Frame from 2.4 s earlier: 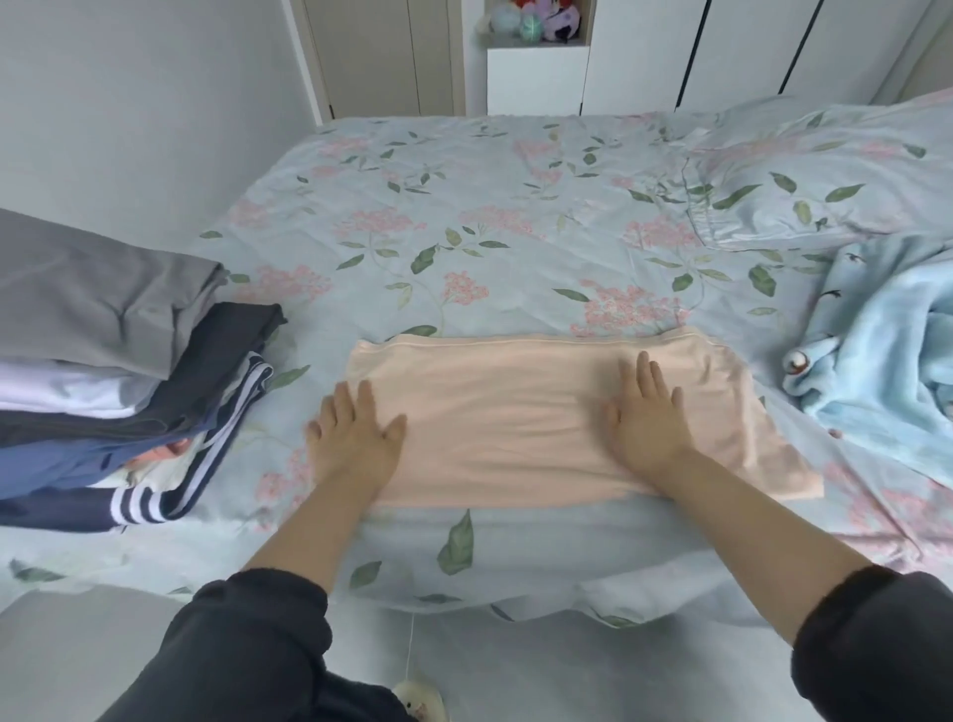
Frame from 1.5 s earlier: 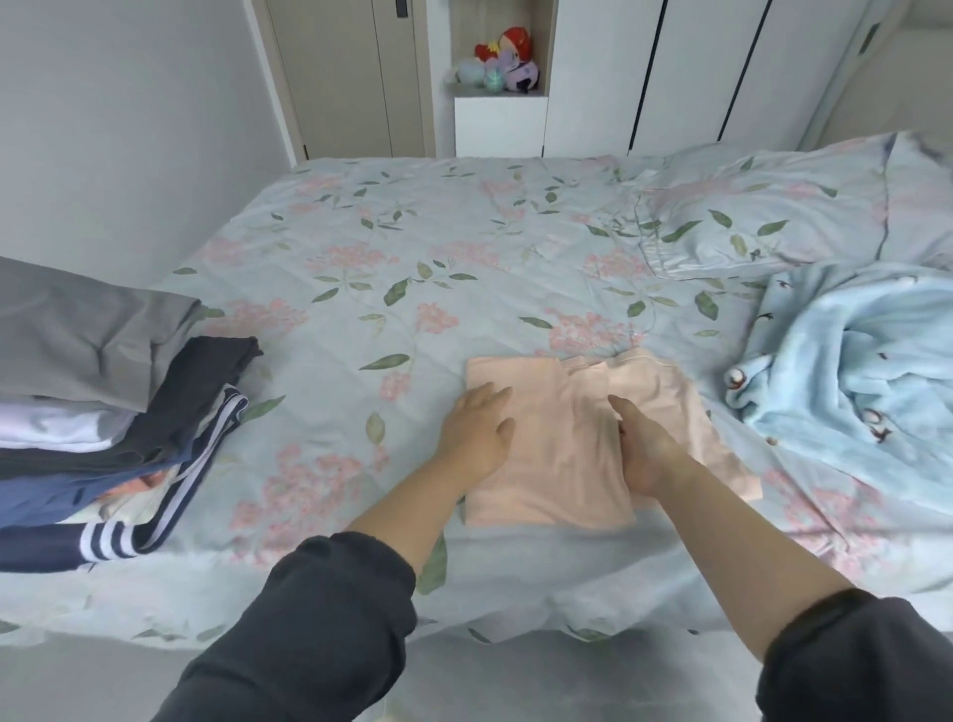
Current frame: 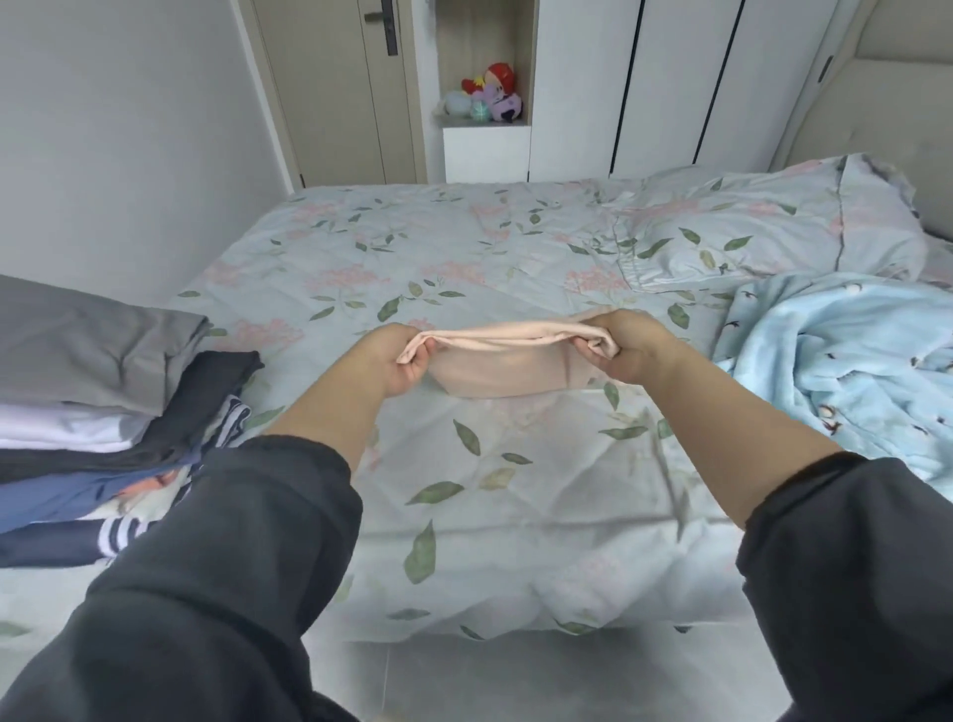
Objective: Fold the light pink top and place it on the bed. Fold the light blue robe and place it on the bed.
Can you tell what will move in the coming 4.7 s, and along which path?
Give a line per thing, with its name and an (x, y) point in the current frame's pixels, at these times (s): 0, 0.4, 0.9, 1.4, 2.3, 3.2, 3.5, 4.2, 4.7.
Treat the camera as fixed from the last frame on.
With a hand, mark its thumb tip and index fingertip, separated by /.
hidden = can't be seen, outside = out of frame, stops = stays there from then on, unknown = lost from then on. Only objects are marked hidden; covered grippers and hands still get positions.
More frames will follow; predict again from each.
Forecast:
light pink top: (509, 357) (336, 309) outside outside hidden hidden hidden (61, 344) (61, 344)
light blue fleece robe: (849, 365) (849, 365) (849, 365) (849, 365) (849, 365) (817, 348) (827, 363) (654, 394) (637, 415)
left hand: (422, 340)/(439, 339) (243, 253)/(255, 245) outside (6, 335)/outside (609, 401)/(605, 354) (596, 421)/(585, 390) (607, 429)/(590, 391) (444, 363)/(460, 374) (562, 462)/(548, 383)
right hand: (578, 329)/(576, 318) (422, 250)/(411, 230) (40, 286)/(39, 271) (155, 353)/(190, 347) (689, 408)/(715, 363) (661, 396)/(678, 386) (761, 405)/(817, 363) (522, 418)/(513, 394) (669, 408)/(684, 403)

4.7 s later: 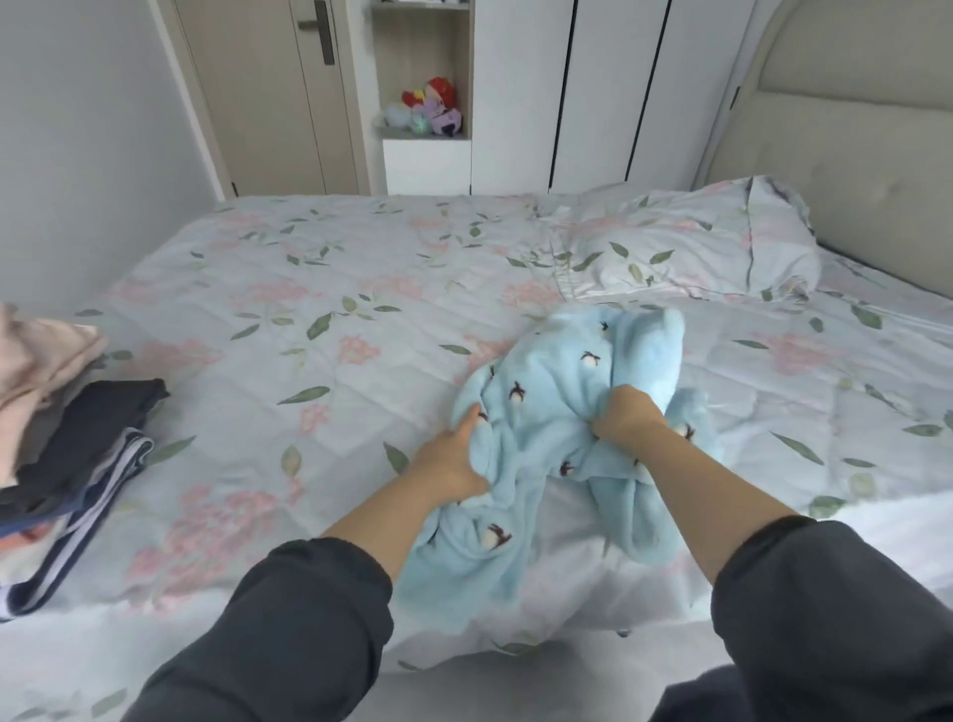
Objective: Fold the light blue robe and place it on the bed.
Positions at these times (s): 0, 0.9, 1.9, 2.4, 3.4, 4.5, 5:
light blue fleece robe: (558, 432) (430, 458) (432, 454) (485, 444) (461, 407) (437, 453) (434, 419)
left hand: (494, 480)/(478, 400) (405, 474)/(380, 393) (450, 473)/(471, 470) (375, 378)/(381, 396) (435, 452)/(407, 416) (329, 436)/(368, 466) (328, 458)/(347, 402)
right hand: (597, 420)/(611, 414) (473, 471)/(482, 412) (476, 424)/(485, 412) (571, 364)/(553, 365) (510, 452)/(541, 425) (533, 441)/(512, 469) (606, 398)/(572, 398)

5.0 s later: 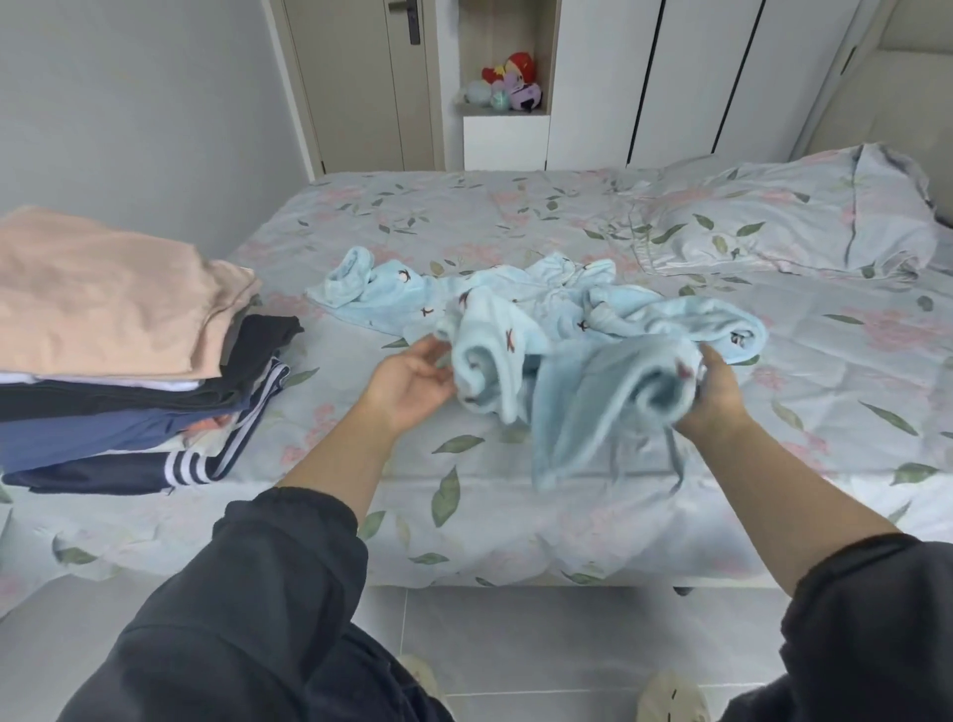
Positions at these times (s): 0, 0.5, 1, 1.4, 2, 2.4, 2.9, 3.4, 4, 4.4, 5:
light blue fleece robe: (543, 342) (544, 348) (541, 335) (553, 346) (553, 321) (537, 370) (526, 394) (533, 406) (541, 403) (544, 409) (541, 400)
left hand: (445, 378)/(460, 334) (518, 449)/(506, 359) (440, 346)/(410, 316) (477, 404)/(515, 361) (494, 370)/(495, 367) (441, 460)/(434, 447) (430, 424)/(376, 387) (393, 526)/(378, 502) (554, 447)/(551, 409) (552, 459)/(560, 421) (556, 406)/(547, 403)
right hand: (693, 345)/(659, 343) (631, 425)/(600, 353) (621, 393)/(618, 341) (605, 415)/(592, 404) (591, 413)/(578, 378) (618, 474)/(635, 474) (587, 489)/(579, 445) (710, 531)/(716, 541) (674, 462)/(673, 464) (711, 540)/(670, 522) (707, 438)/(703, 449)

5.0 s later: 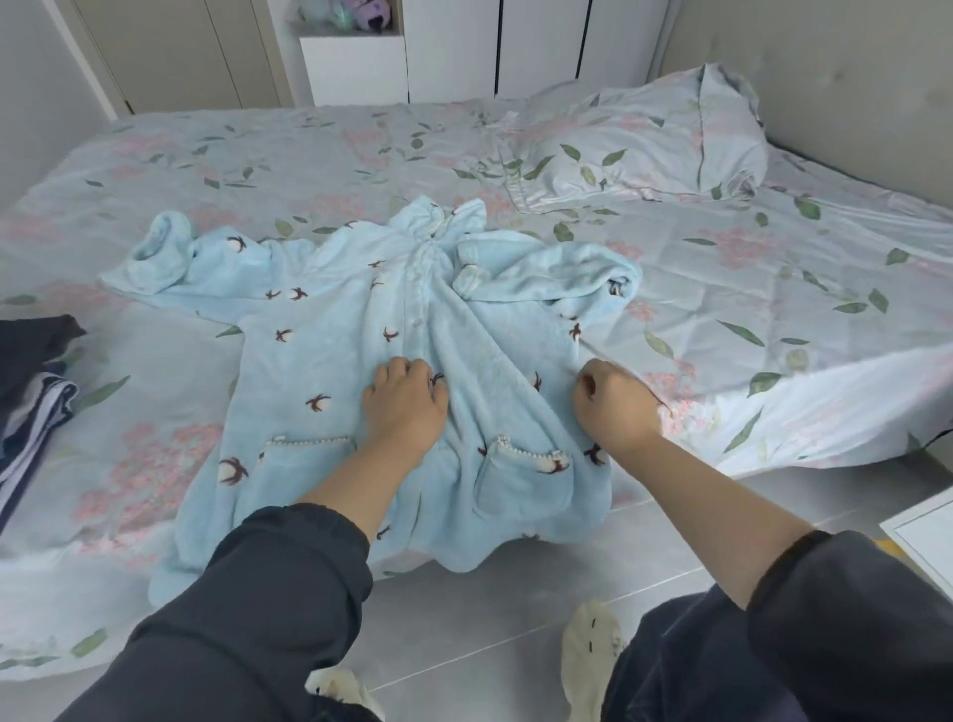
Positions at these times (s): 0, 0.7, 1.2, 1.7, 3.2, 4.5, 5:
light blue fleece robe: (414, 372) (408, 378) (409, 370) (412, 369) (439, 334) (436, 370) (439, 379)
left hand: (432, 377)/(424, 374) (497, 371)/(505, 330) (507, 347)/(518, 320) (514, 352)/(515, 330) (633, 323)/(641, 293) (465, 410)/(465, 372) (310, 408)/(287, 378)
right hand: (588, 385)/(585, 396) (559, 272)/(563, 270) (672, 269)/(673, 298) (706, 296)/(746, 311) (793, 280)/(789, 294) (611, 368)/(620, 382) (543, 407)/(547, 376)

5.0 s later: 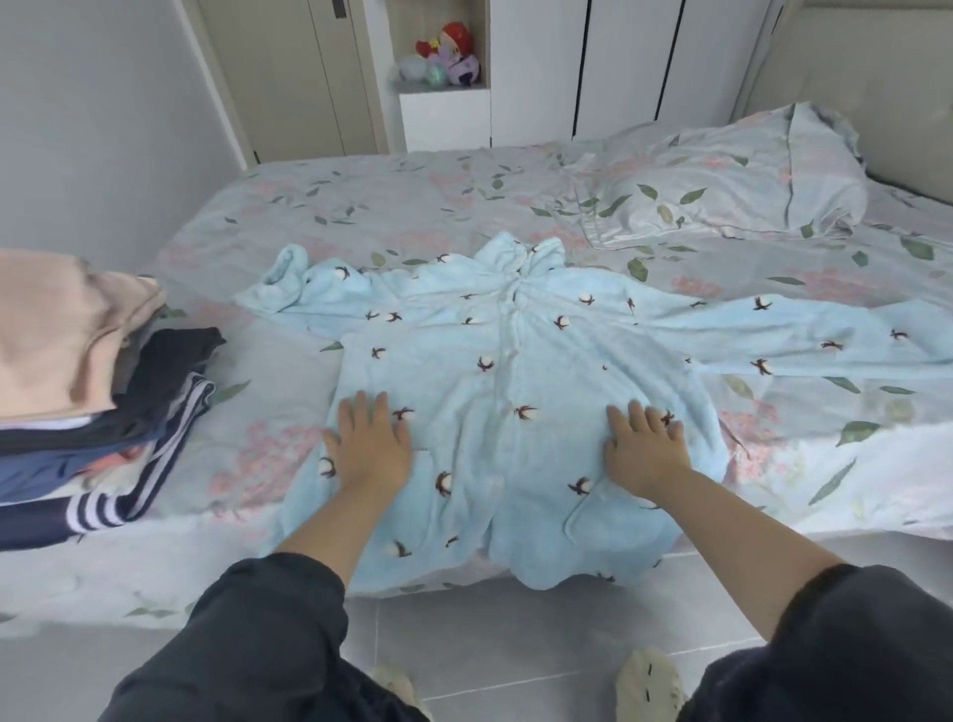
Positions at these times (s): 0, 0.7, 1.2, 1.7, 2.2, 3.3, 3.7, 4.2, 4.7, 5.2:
light blue fleece robe: (509, 402) (511, 398) (515, 400) (497, 363) (505, 363) (501, 403) (503, 401) stops
left hand: (396, 418)/(378, 390) (288, 518)/(283, 510) (349, 426)/(336, 398) (303, 356)/(283, 327) (300, 312)/(311, 300) (434, 406)/(439, 411) (417, 395)/(416, 374) (390, 351)/(375, 323) (391, 353)/(393, 334) (503, 399)/(489, 365)
right hand: (611, 436)/(616, 406) (487, 446)/(507, 402) (436, 415)/(451, 375) (409, 370)/(422, 340) (410, 366)/(420, 338) (628, 409)/(630, 413) (551, 413)/(548, 375) (525, 406)/(530, 370) (527, 407)/(532, 372) (617, 418)/(626, 391)

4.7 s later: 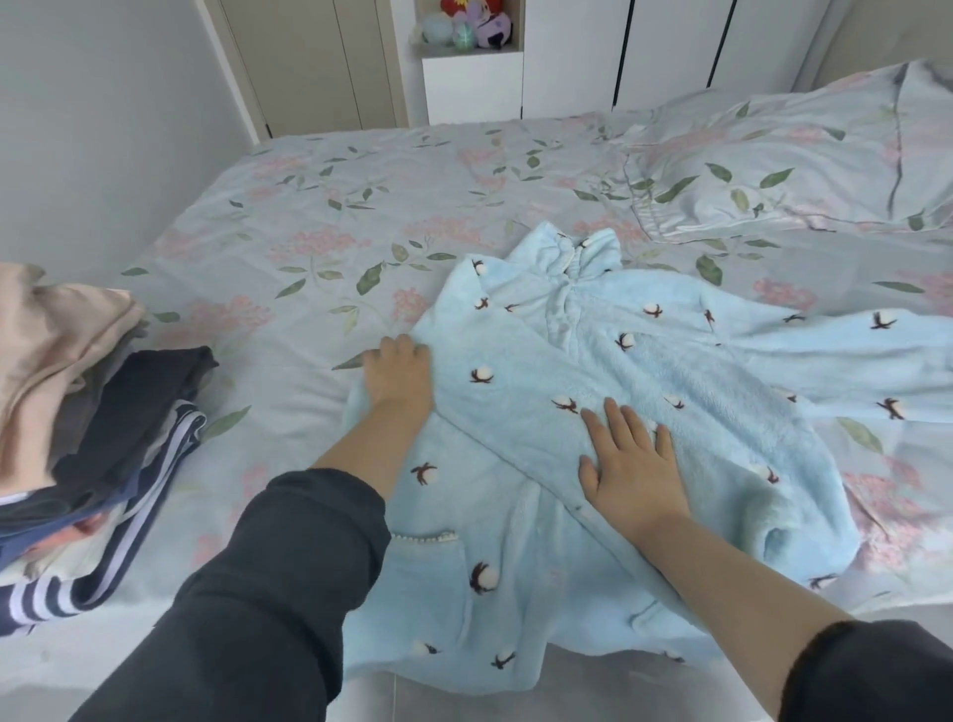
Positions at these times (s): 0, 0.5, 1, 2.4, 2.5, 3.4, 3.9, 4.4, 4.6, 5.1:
light blue fleece robe: (558, 439) (559, 434) (552, 437) (526, 405) (532, 400) (573, 458) (551, 456) (556, 444) (546, 440) (544, 444)
left hand: (416, 377)/(417, 352) (556, 443)/(536, 397) (605, 447)/(596, 411) (794, 444)/(801, 396) (785, 436)/(792, 390) (486, 436)/(483, 436) (377, 535)/(377, 534) (539, 477)/(530, 423) stops
right hand: (586, 454)/(590, 406) (709, 480)/(715, 439) (710, 456)/(712, 410) outside outside (587, 493)/(585, 418) (577, 490)/(546, 438) (694, 431)/(679, 408) (720, 391)/(721, 399) (723, 395)/(722, 394)

